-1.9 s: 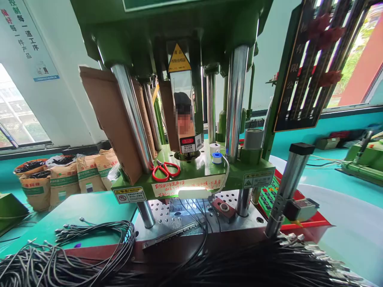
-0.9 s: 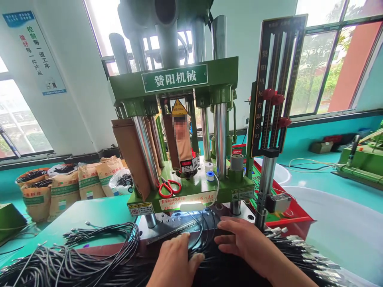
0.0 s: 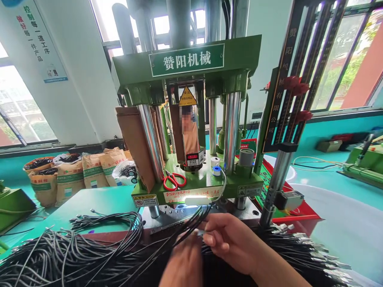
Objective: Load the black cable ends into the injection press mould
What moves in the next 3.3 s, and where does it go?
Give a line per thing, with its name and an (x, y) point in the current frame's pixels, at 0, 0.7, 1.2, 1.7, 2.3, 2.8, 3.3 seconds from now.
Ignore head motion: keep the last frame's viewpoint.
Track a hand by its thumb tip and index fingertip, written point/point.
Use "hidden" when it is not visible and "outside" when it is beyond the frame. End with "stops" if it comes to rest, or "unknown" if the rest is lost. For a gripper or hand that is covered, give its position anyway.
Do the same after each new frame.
bunch of black cables: (200, 231) (197, 229) (199, 248) (197, 247) (195, 247) (200, 239) (205, 235)
right hand: (208, 230)/(210, 229) (210, 231)/(210, 237) (216, 268)/(220, 258) (213, 251)/(208, 244) (207, 251)/(209, 248) (214, 252)/(211, 236) (239, 234)/(236, 237)

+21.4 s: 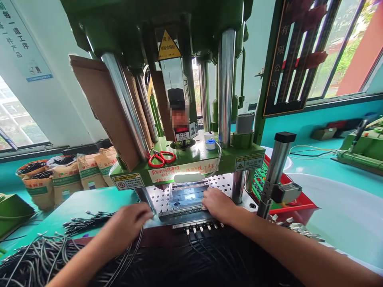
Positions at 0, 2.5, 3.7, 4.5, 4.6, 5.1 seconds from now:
bunch of black cables: (206, 247) (195, 225) (194, 225) (197, 212) stops
left hand: (148, 212)/(145, 219) (176, 201)/(182, 189) (180, 203)/(184, 187) (197, 191)/(198, 186) (197, 191)/(198, 186) (190, 187)/(191, 188)
right hand: (204, 207)/(207, 208) (184, 188)/(186, 186) unknown

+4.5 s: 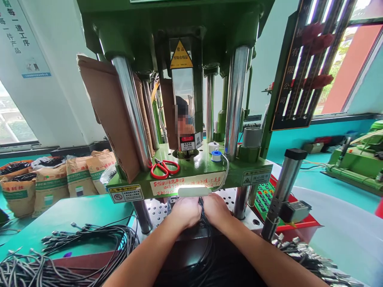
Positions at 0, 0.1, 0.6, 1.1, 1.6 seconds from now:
left hand: (198, 204)/(199, 198) (199, 204)/(199, 198) (191, 200)/(192, 200) (179, 211)/(180, 196) (184, 220)/(189, 196)
right hand: (203, 200)/(200, 199) (203, 199)/(200, 199) (204, 198)/(202, 198) (199, 199)/(197, 201) (193, 202)/(192, 197)

